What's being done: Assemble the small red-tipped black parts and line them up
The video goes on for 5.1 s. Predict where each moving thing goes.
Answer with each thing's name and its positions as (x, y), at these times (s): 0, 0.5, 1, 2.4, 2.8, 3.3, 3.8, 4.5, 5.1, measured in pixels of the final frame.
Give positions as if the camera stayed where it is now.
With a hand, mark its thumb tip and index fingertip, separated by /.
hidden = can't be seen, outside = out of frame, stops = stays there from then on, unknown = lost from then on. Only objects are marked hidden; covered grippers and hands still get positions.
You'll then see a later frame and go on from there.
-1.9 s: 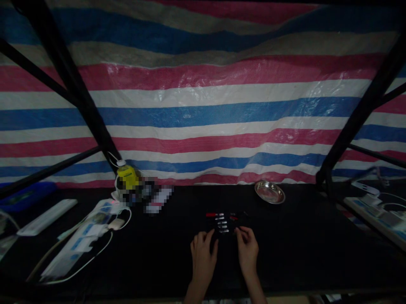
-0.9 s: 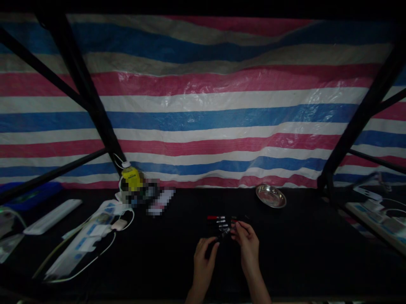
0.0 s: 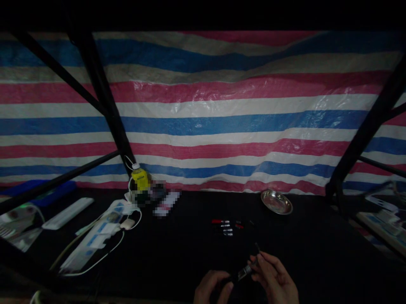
black marker with silver label: (239, 276) (241, 260) (228, 231) (225, 241) stops
right hand: (259, 259)/(258, 255) (255, 253)/(256, 248) (236, 228)/(237, 222) (236, 243)/(232, 239) (248, 247)/(250, 232) (256, 246)/(251, 241) (254, 234)/(251, 227) (255, 233)/(251, 230) (246, 238)/(244, 237)

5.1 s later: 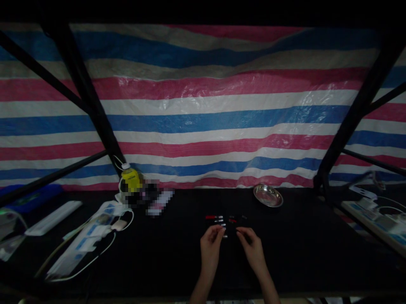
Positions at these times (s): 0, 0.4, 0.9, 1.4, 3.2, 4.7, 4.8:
left hand: (224, 228)/(223, 228) (218, 224)/(218, 222) (220, 227)/(219, 225) (221, 228)/(220, 225) (203, 235)/(202, 228) (207, 227)/(204, 221) (207, 226)/(204, 221)
right hand: (238, 232)/(236, 230) (226, 232)/(223, 229) (228, 233)/(224, 230) (230, 232)/(226, 229) (230, 228)/(233, 227) (231, 221)/(232, 218) (231, 220)/(232, 217)

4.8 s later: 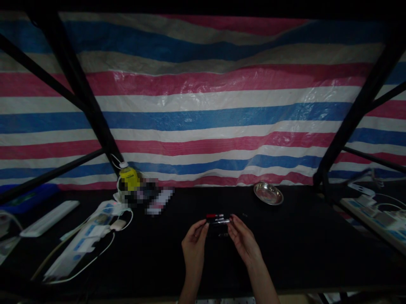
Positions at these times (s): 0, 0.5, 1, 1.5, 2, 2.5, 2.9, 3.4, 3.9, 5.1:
left hand: (209, 226)/(205, 221) (214, 229)/(211, 227) (207, 228)/(207, 224) (205, 224)/(203, 222) (207, 227)/(207, 226) (207, 227)/(209, 228) (207, 226)/(207, 228) (210, 228)/(212, 226) (210, 230)/(213, 227) (235, 247)/(239, 235)
right hand: (232, 219)/(233, 216) (232, 216)/(229, 211) (223, 219)/(222, 212) (224, 225)/(224, 223) (224, 227)/(224, 225) (224, 228)/(224, 226) (238, 220)/(238, 216) (243, 221)/(237, 212) (245, 225)/(240, 222) (235, 234)/(233, 231)

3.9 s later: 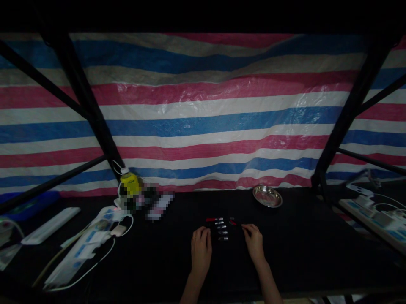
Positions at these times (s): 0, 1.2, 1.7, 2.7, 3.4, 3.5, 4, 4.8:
left hand: (210, 233)/(213, 230) (235, 251)/(239, 238) (235, 253)/(241, 244) (217, 239)/(217, 238) (216, 242)/(217, 239) (218, 243)/(218, 240) (221, 243)/(222, 241) (227, 246)/(229, 244)
right hand: (245, 228)/(240, 225) (234, 238)/(233, 234) (237, 242)/(230, 232) (233, 245)/(233, 236) (238, 242)/(236, 238) (239, 245)/(236, 240) (236, 240)/(234, 236) (230, 236)/(230, 232)

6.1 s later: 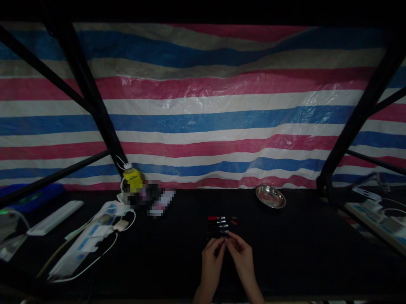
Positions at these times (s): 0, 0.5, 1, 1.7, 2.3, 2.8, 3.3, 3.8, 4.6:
left hand: (226, 242)/(229, 240) (216, 235)/(213, 227) (213, 231)/(210, 223) (211, 229)/(209, 224) (213, 230)/(210, 229) (212, 232)/(212, 227) (208, 220)/(208, 219) (209, 225)/(210, 224) (210, 226)/(211, 225)
right hand: (227, 240)/(227, 234) (233, 227)/(234, 222) (229, 220)/(230, 216) (232, 216)/(236, 209) (226, 219)/(224, 215) (227, 220)/(225, 213) (229, 221)/(227, 220) (231, 226)/(227, 223) (233, 223)/(230, 220)

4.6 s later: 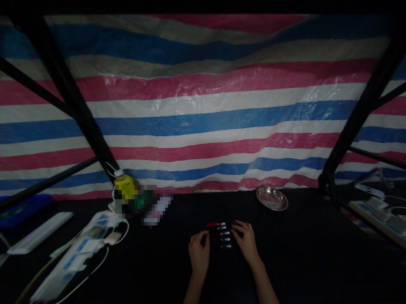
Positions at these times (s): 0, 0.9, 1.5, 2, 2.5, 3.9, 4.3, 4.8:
left hand: (209, 235)/(211, 233) (216, 244)/(218, 238) (223, 253)/(230, 246) (239, 253)/(243, 242) (238, 253)/(245, 245) (236, 251)/(240, 251) (215, 239)/(212, 233) (210, 235)/(205, 226)
right hand: (234, 229)/(231, 226) (237, 236)/(232, 235) (244, 229)/(242, 227) (249, 229)/(248, 229) (250, 240)/(249, 235) (238, 243)/(237, 233) (240, 230)/(240, 222) (229, 221)/(230, 216)

